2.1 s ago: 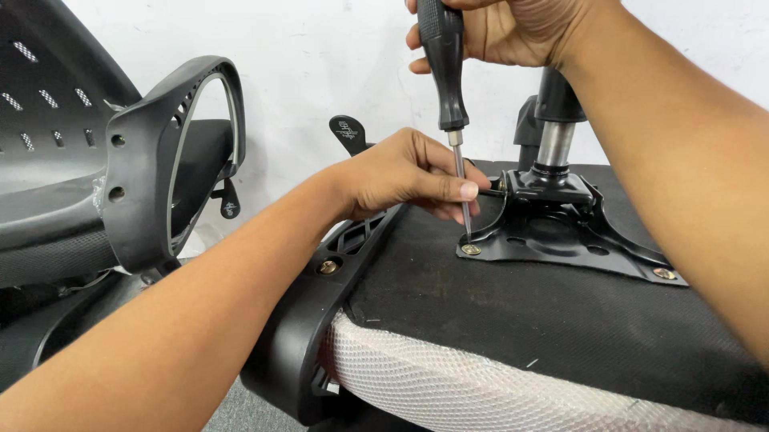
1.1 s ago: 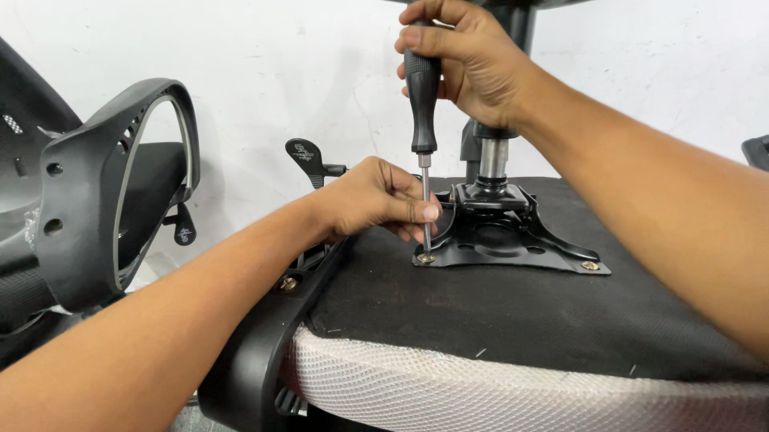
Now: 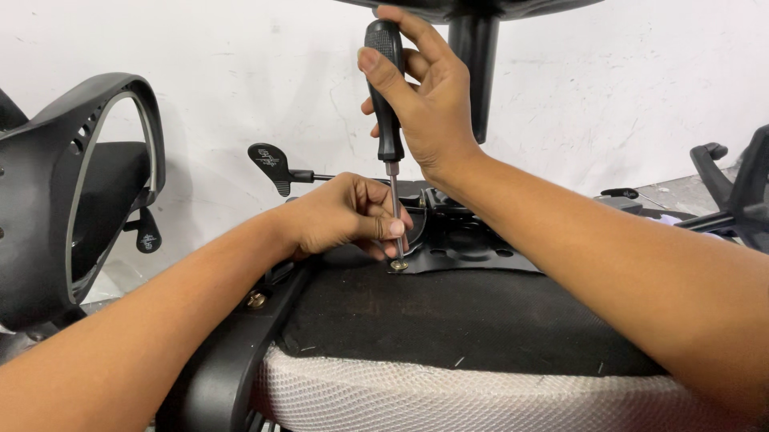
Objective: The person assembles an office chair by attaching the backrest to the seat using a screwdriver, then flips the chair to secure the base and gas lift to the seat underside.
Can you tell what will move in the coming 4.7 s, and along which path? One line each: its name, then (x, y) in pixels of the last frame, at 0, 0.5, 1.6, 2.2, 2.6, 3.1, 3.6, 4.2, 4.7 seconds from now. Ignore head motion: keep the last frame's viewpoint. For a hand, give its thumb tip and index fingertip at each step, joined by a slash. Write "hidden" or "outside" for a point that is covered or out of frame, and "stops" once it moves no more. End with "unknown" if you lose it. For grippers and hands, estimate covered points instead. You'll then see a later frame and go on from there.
left hand: (404, 228)/(406, 229) (405, 232)/(409, 232) (410, 238)/(389, 234) (409, 236)/(387, 234) (404, 244)/(403, 244) (403, 255)/(385, 264) (401, 270)/(368, 269) (396, 273)/(383, 270) (398, 274)/(377, 271)
right hand: (364, 61)/(380, 13) (356, 61)/(379, 25) (413, 35)/(382, 19) (368, 59)/(373, 22) (362, 65)/(375, 13) (374, 58)/(381, 15) (371, 65)/(380, 20) (368, 68)/(372, 23) (352, 85)/(372, 28)

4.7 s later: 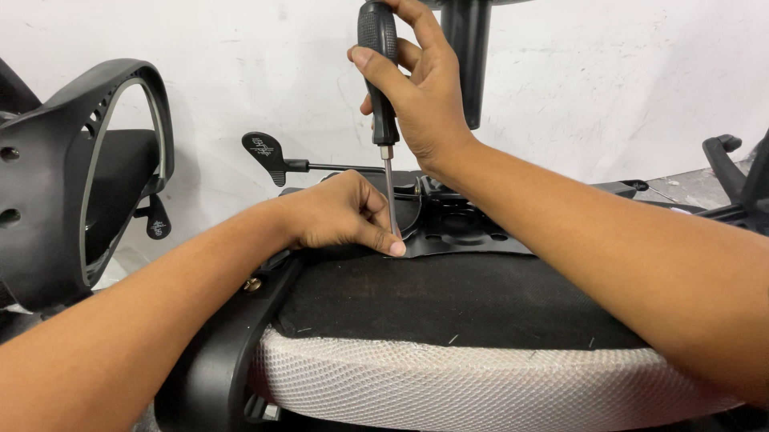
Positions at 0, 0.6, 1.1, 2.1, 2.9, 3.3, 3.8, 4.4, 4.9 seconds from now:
left hand: (401, 255)/(380, 252) (398, 250)/(377, 250) (397, 252)/(379, 251) (388, 250)/(383, 253) (383, 248)/(390, 248) (374, 250)/(378, 250) stops
right hand: (357, 61)/(378, 3) (369, 42)/outside (382, 31)/outside (356, 45)/outside (366, 37)/outside (368, 32)/(364, 20) (359, 30)/(363, 12) (338, 49)/outside (363, 36)/outside

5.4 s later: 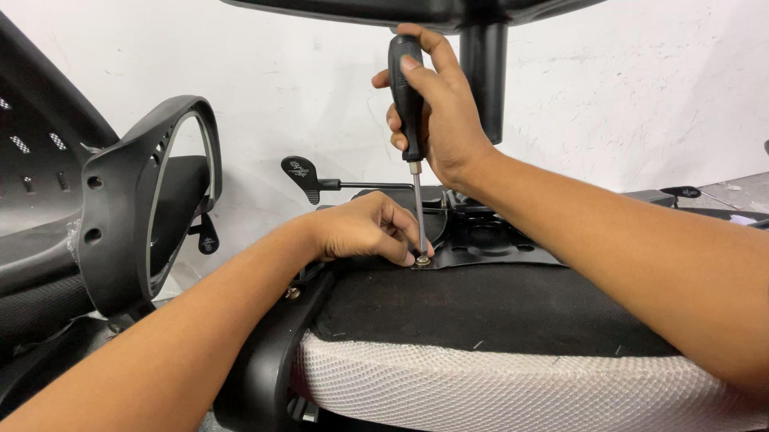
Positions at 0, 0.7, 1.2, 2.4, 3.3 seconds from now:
left hand: (407, 263)/(411, 264) (409, 266)/(408, 266) (410, 269)/(404, 270) (408, 271)/(405, 272) (424, 274)/(424, 267)
right hand: (403, 65)/(398, 32) (383, 77)/(401, 30) (392, 73)/(405, 34) (414, 66)/(398, 25) (408, 76)/(401, 31)

